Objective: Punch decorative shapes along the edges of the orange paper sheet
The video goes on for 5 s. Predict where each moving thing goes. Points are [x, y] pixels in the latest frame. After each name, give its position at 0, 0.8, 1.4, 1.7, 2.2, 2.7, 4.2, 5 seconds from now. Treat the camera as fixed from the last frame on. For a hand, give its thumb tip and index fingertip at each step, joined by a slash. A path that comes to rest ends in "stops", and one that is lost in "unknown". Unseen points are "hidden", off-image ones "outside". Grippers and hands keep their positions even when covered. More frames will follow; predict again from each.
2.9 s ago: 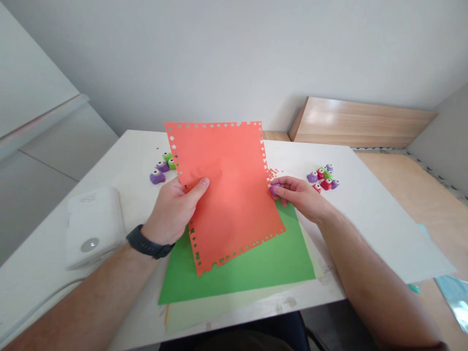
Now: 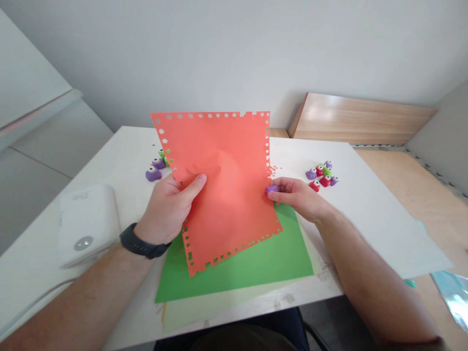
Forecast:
purple craft punch: [272, 189] [272, 190] [272, 188] [272, 189] [272, 189] [271, 190] [274, 184] [281, 175]
right hand: [268, 196]/[266, 192] [266, 198]/[266, 193] [266, 195]/[266, 190] [266, 196]/[266, 190] [267, 196]/[266, 192] [265, 198]/[265, 193] [269, 191]/[268, 183] [279, 173]/[276, 173]

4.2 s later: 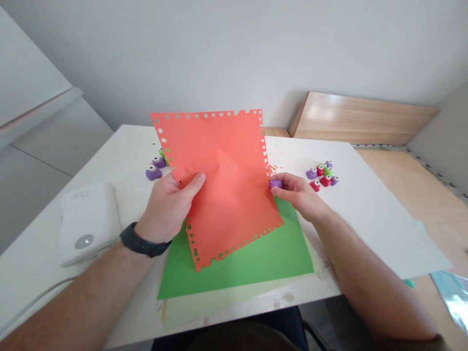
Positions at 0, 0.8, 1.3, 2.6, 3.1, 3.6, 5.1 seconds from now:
purple craft punch: [275, 183] [282, 175] [283, 174] [310, 161] [325, 181] [328, 189] [328, 189]
right hand: [270, 190]/[269, 183] [280, 173]/[276, 172] [282, 180]/[280, 167] [302, 168]/[308, 154] [323, 181]/[328, 181] [329, 169]/[331, 175] [148, 169]/[145, 159]

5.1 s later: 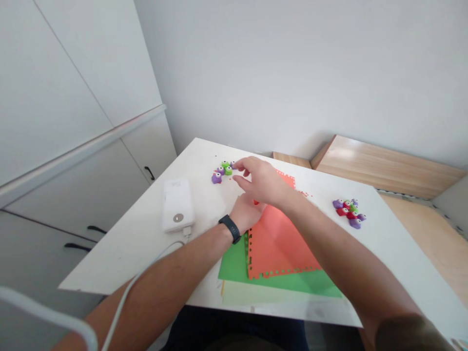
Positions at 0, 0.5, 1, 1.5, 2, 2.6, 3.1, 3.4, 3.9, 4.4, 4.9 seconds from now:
orange paper sheet: hidden [275, 226] [277, 232] [280, 222] [282, 213] [282, 211] [282, 207] [280, 206] [278, 204] [279, 205] [282, 202]
purple craft punch: [216, 178] [216, 184] [254, 169] [316, 199] [318, 200] [320, 200] [320, 200] [320, 201] [317, 202] [311, 206] [314, 201]
right hand: [236, 176]/[233, 169] [219, 183]/[217, 182] [249, 173]/[245, 162] [312, 201]/[314, 199] [319, 198]/[315, 201] [321, 197]/[317, 200] [319, 199]/[316, 201] [317, 203]/[315, 201] [318, 199]/[314, 205] [311, 206]/[305, 207] [313, 204]/[308, 201]

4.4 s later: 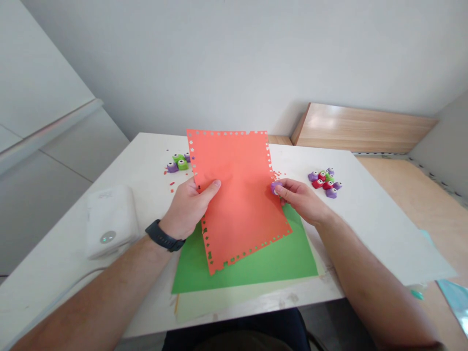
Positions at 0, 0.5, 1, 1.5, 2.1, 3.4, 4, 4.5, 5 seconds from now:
orange paper sheet: [235, 196] [241, 191] [236, 180] [233, 177] [231, 176] [230, 176] [229, 175] [230, 175] hidden
purple craft punch: [276, 188] [280, 182] [285, 177] [284, 179] [283, 181] stops
left hand: [224, 181]/[224, 171] [230, 190]/[231, 185] [226, 182]/[225, 174] [224, 180]/[222, 171] stops
right hand: [275, 188]/[271, 191] [276, 186]/[274, 183] [285, 177]/[279, 178] [289, 174]/[280, 178] [286, 176]/[279, 177] [282, 179]/[276, 182] stops

